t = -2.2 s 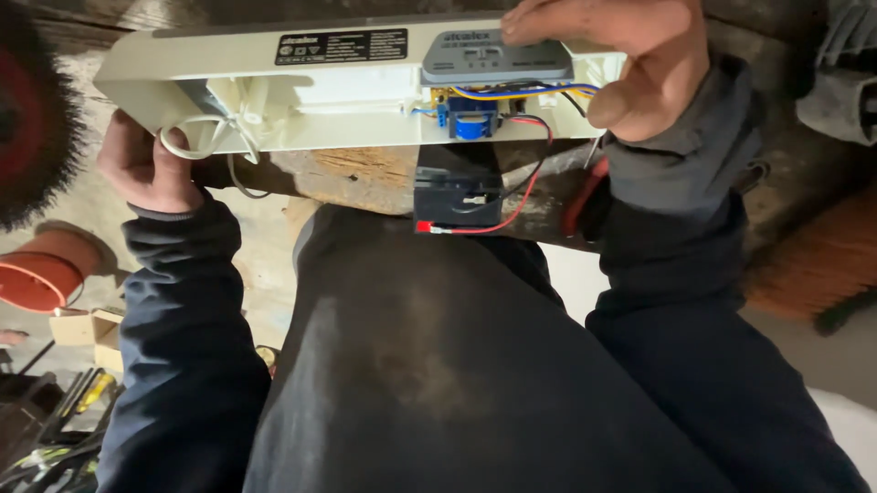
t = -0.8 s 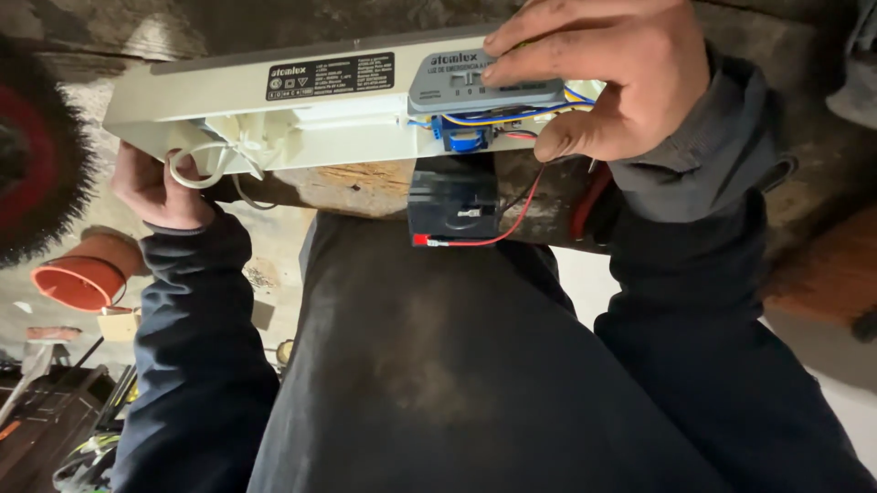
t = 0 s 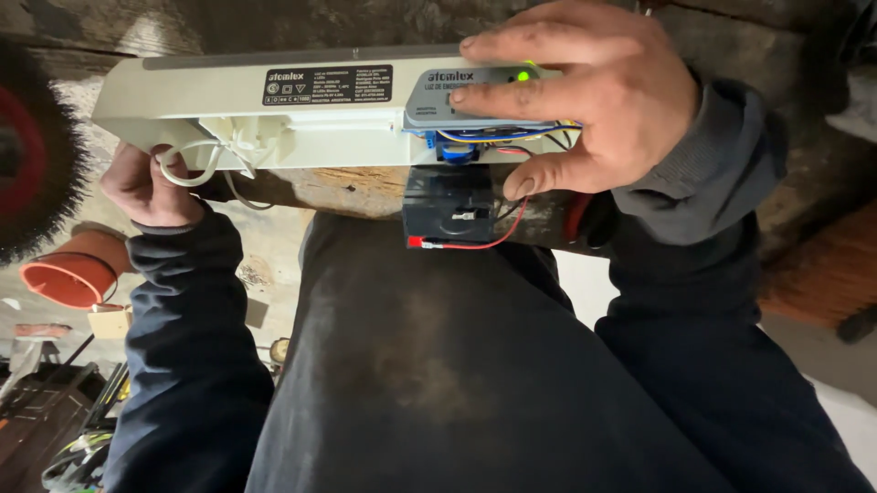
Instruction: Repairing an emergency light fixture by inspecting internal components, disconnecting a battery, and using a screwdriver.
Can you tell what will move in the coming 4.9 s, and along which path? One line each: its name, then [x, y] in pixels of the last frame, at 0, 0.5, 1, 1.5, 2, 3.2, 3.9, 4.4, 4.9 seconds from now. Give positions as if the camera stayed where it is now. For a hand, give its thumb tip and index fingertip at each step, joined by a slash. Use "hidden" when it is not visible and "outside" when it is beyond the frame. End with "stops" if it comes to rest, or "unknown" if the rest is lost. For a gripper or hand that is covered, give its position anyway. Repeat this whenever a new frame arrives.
cream emergency light housing: [343, 114] [336, 112] [334, 111] [332, 111] stops
right hand: [511, 199]/[466, 94] [500, 208]/[465, 90] [500, 193]/[483, 86] [495, 201]/[474, 78] [493, 188]/[483, 72] [500, 154]/[498, 62] [527, 174]/[503, 58] [585, 170]/[510, 51] [595, 179]/[511, 47]

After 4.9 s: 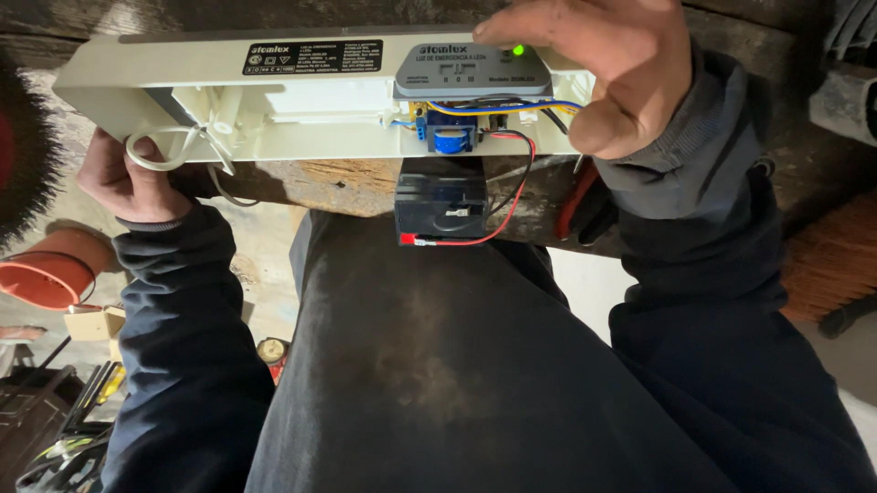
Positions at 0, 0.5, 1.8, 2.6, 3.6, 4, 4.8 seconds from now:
right hand: [592, 160]/[508, 34] [622, 156]/[502, 30] [572, 166]/[492, 57] [558, 171]/[475, 84] [580, 179]/[485, 80] [558, 156]/[473, 72] [547, 157]/[474, 81]

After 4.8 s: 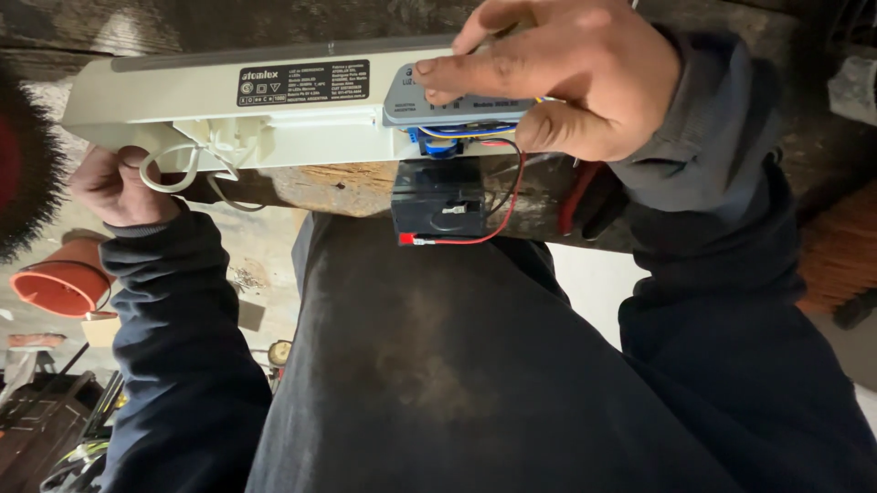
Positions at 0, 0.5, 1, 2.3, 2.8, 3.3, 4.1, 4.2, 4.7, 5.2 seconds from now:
cream emergency light housing: [315, 107] [318, 107] [316, 107] [102, 356] hidden hidden hidden hidden hidden hidden
white power cord with plug: [227, 200] [227, 200] [227, 200] [227, 200] [227, 200] [334, 113] [263, 84] [273, 98] [336, 138] [334, 318]
black extension cord socket: hidden hidden hidden hidden hidden [288, 135] [250, 177] [251, 176] [272, 142] [383, 90]
left hand: [136, 137]/[149, 122] [132, 141]/[147, 131] [132, 144]/[147, 137] [182, 162]/[180, 149] [155, 217]/[159, 189] [332, 172]/[300, 146] [230, 135]/[243, 123] [216, 153]/[229, 137] [223, 237]/[236, 224] [242, 313]/[241, 287]
right hand: [529, 158]/[452, 80] [547, 157]/[470, 44] [560, 142]/[471, 38] [653, 64]/outside outside [632, 292]/[553, 258] [259, 212]/[220, 148] [248, 199]/[213, 148] [283, 159]/[251, 126] [363, 135]/[357, 79]

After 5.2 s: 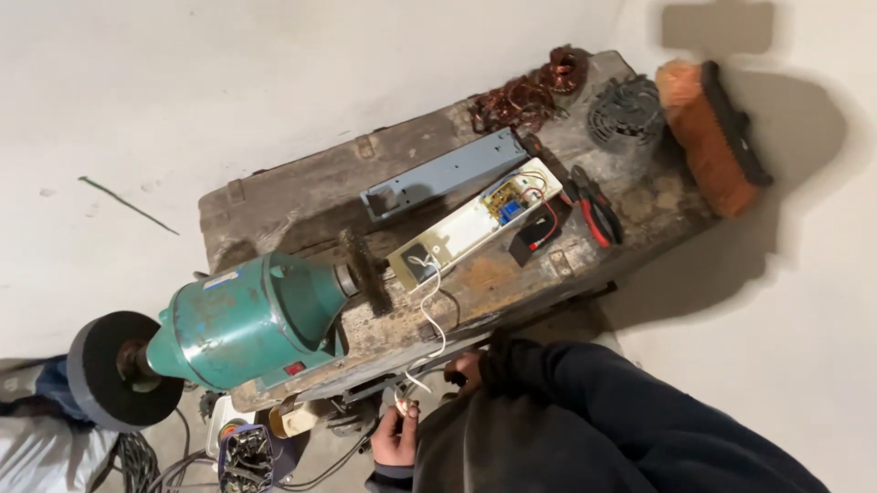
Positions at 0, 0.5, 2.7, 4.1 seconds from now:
cream emergency light housing: [474, 223] [474, 223] [474, 223] [398, 239]
white power cord with plug: [433, 352] [425, 366] [393, 457] [393, 457]
black extension cord socket: [456, 377] [471, 385] [508, 345] hidden
right hand: [458, 400]/[446, 383] [476, 398]/[468, 390] [515, 354]/[507, 339] [473, 242]/[464, 241]

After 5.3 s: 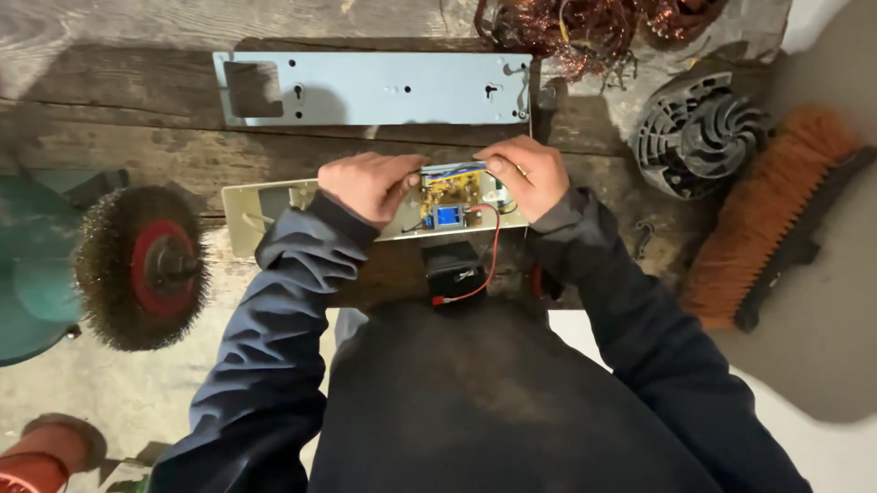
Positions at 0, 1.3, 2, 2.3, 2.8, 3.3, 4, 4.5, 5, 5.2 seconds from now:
left hand: [419, 178]/[425, 160] [404, 190]/[427, 165] [410, 195]/[427, 168] [404, 189]/[416, 166] [409, 189]/[421, 165] [413, 178]/[417, 165] [420, 182]/[424, 168] [419, 185]/[421, 163] [402, 211]/[401, 199] [409, 213]/[406, 200]
right hand: [492, 162]/[484, 156] [492, 176]/[483, 161] [504, 204]/[491, 168] [502, 209]/[486, 171] [494, 198]/[488, 171] [496, 172]/[493, 156] [503, 174]/[499, 161] [510, 174]/[514, 163] [506, 210]/[504, 201] [496, 212]/[495, 190]

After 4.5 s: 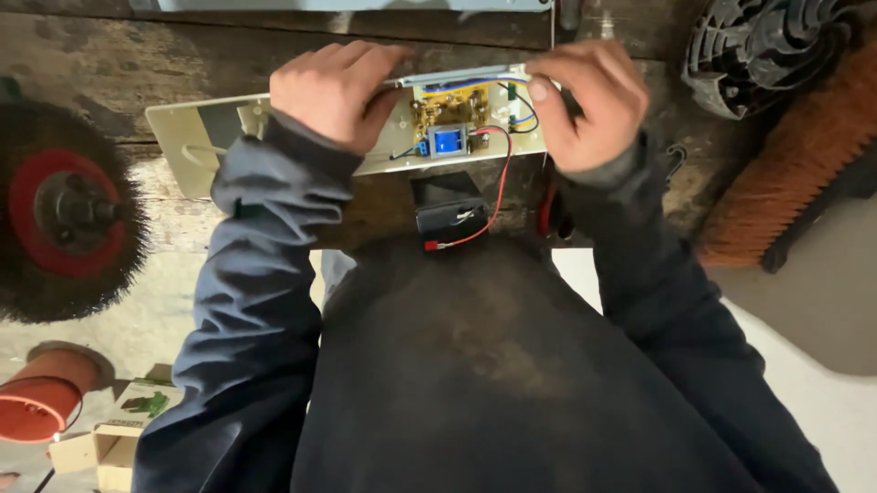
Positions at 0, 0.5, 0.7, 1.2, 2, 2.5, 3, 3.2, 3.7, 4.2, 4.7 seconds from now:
cream emergency light housing: [359, 133] [359, 129] [356, 131] [356, 142] [351, 143] [351, 138] [340, 140] [339, 136] [346, 133] [347, 136] [355, 140]
left hand: [400, 94]/[403, 61] [378, 131]/[376, 116] [388, 134]/[383, 115] [398, 140]/[401, 117] [401, 142]/[405, 118] [399, 137]/[401, 117] [398, 136]/[398, 117] [396, 137]/[398, 120] [395, 135]/[400, 118] [398, 132]/[403, 114] [401, 141]/[400, 119]
right hand: [526, 83]/[533, 67] [515, 131]/[512, 118] [502, 134]/[503, 102] [492, 137]/[491, 121] [493, 128]/[482, 121] [494, 126]/[481, 116] [476, 82]/[488, 74] [485, 76]/[490, 73] [532, 153]/[538, 163] [551, 193]/[562, 196] [617, 204]/[627, 198]

